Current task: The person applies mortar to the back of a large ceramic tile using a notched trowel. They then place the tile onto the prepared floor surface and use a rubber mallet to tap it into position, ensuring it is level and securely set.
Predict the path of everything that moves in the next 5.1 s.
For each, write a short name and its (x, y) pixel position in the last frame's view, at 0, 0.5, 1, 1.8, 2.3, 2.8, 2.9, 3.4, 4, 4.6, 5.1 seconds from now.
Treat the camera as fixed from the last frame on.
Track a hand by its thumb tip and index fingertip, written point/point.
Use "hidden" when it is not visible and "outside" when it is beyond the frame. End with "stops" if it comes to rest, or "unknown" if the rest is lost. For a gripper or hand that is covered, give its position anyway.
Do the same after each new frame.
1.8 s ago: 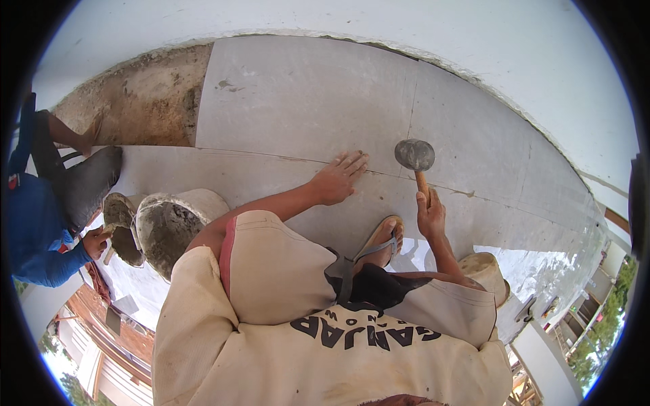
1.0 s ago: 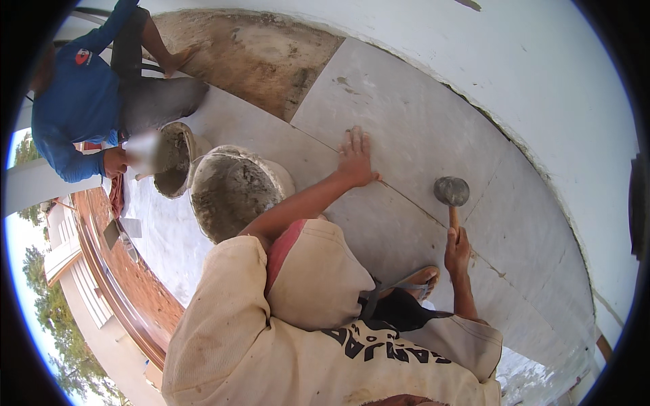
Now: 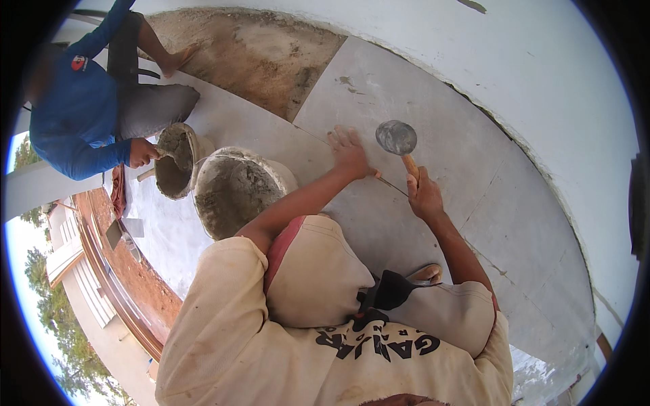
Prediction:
rubber mallet with wooden handle: (399, 143) (446, 155) (418, 181) (437, 168) (424, 98) (367, 104) (363, 107) (403, 69) (388, 64) (470, 109) (472, 115)
left hand: (375, 177)/(348, 128) (378, 177)/(359, 128) (379, 180)/(367, 127) (338, 147)/(311, 112) (340, 151)/(305, 124) (340, 153)/(306, 130) unknown
right hand: (408, 177)/(416, 174) (450, 193)/(453, 194) (425, 218)/(434, 217) (443, 207)/(448, 205) (427, 144)/(436, 136) (383, 137)/(393, 135) (386, 137)/(396, 135) (425, 112)/(433, 111) (409, 97)/(418, 95) (473, 150)/(478, 154) (472, 158)/(477, 161)

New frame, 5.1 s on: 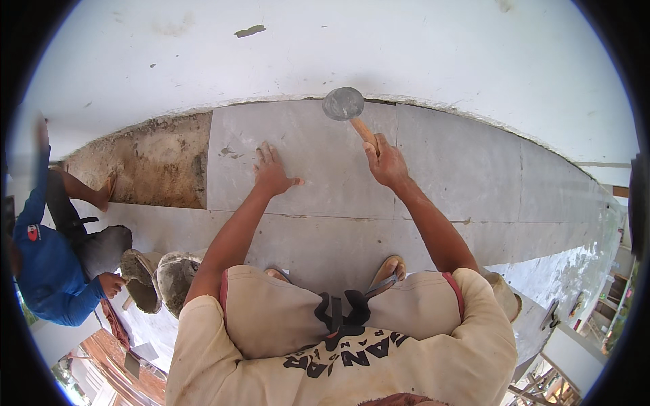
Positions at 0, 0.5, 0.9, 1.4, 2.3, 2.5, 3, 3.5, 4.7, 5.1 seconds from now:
rubber mallet with wooden handle: (346, 109) (360, 116) (359, 145) (375, 161) (325, 106) (383, 38) (288, 70) (280, 71) (371, 178) (379, 148)
right hand: (367, 147)/(376, 145) (376, 157)/(383, 156) (379, 183)/(387, 180) (382, 191)/(391, 188) (348, 158)/(357, 147) (345, 119)/(352, 107) (290, 121)/(301, 110) (282, 120)/(294, 113) (366, 209)/(375, 203) (378, 194)/(387, 180)

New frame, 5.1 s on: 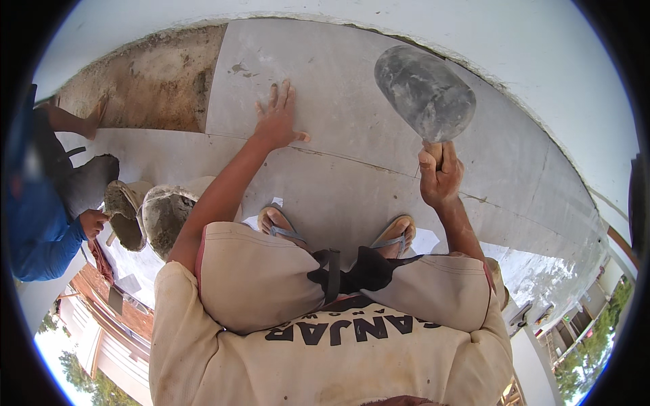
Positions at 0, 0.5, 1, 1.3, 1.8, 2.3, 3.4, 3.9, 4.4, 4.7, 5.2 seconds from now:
rubber mallet with wooden handle: (427, 99) (450, 84) (374, 127) (338, 124) (347, 107) (331, 126) (463, 166) (451, 156) (450, 157) (456, 156) (451, 159)
left hand: (306, 136)/(291, 84) (299, 149)/(290, 91) (301, 148)/(292, 92) (302, 149)/(289, 95) (290, 143)/(242, 122) (280, 144)/(235, 123) (393, 188)/(412, 168) (394, 189)/(412, 167) (394, 197)/(413, 174) (389, 202)/(408, 180) (389, 190)/(404, 163)
right hand: (414, 151)/(426, 137) (436, 143)/(441, 136) (386, 163)/(396, 155) (372, 162)/(382, 158) (372, 156)/(379, 150) (363, 170)/(371, 162) (446, 201)/(447, 203) (442, 193)/(443, 195) (440, 191)/(443, 193) (446, 194)/(445, 196) (442, 199)/(442, 200)

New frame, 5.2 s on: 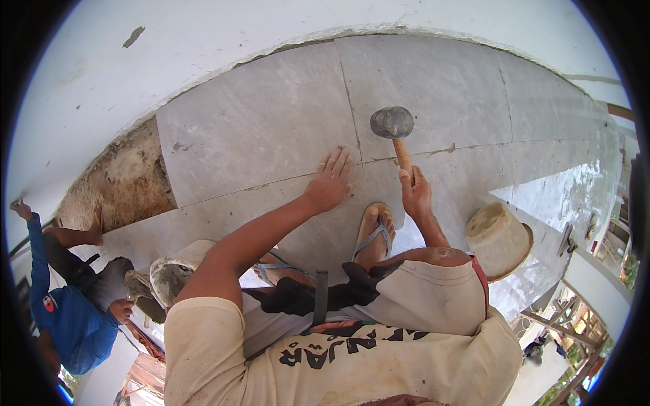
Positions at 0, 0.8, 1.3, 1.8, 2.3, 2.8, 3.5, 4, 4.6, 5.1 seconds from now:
rubber mallet with wooden handle: (393, 128) (367, 148) (385, 146) (389, 146) (395, 145) (398, 129) (352, 61) (345, 70) (397, 104) (382, 128)
left hand: (351, 188)/(351, 156) (345, 165)/(335, 122) (353, 169)/(360, 134) (354, 170)/(360, 134) (354, 168)/(361, 134) (356, 167)/(361, 140) (359, 132)/(350, 100) unknown
right hand: (402, 171)/(407, 171) (384, 186)/(393, 181) (395, 185)/(403, 184) (397, 187)/(405, 187) (399, 183)/(406, 185) (404, 169)/(407, 173) (375, 104)/(384, 102) (371, 103)/(381, 106) (405, 148)/(410, 151) (396, 166)/(404, 166)

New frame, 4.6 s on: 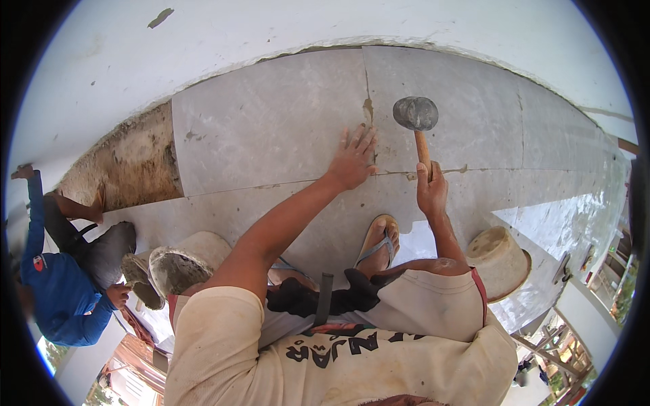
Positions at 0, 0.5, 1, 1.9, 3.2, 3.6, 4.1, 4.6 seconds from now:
rubber mallet with wooden handle: (416, 120) (398, 141) (368, 141) (346, 132) (319, 128) (335, 130) (386, 101) (413, 126)
left hand: (377, 170)/(375, 137) (379, 170)/(376, 137) (320, 177)/(318, 130) (295, 166)/(285, 127) (261, 165)/(228, 156) (282, 172)/(262, 141) (315, 176)/(306, 132) (336, 183)/(350, 147)
right hand: (419, 164)/(423, 167) (407, 180)/(415, 181) (386, 183)/(393, 178) (371, 169)/(380, 167) (350, 158)/(363, 163) (365, 167)/(375, 168) (402, 151)/(408, 158) (417, 174)/(420, 181)

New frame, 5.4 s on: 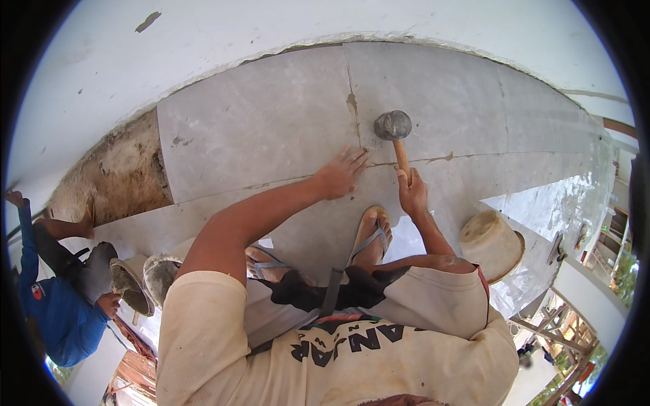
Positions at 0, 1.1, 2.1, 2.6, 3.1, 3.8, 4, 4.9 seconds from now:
rubber mallet with wooden handle: (394, 131) (374, 168) (379, 170) (378, 164) (388, 167) (405, 146) (403, 147) (424, 143)
left hand: (356, 190)/(367, 162) (350, 153)/(360, 130) stops
right hand: (400, 171)/(405, 174) (387, 209)/(395, 207) (389, 208)/(398, 207) (390, 204)/(398, 203) (390, 203)/(398, 201) (407, 189)/(410, 195) (404, 188)/(408, 193) (416, 181)/(414, 190)

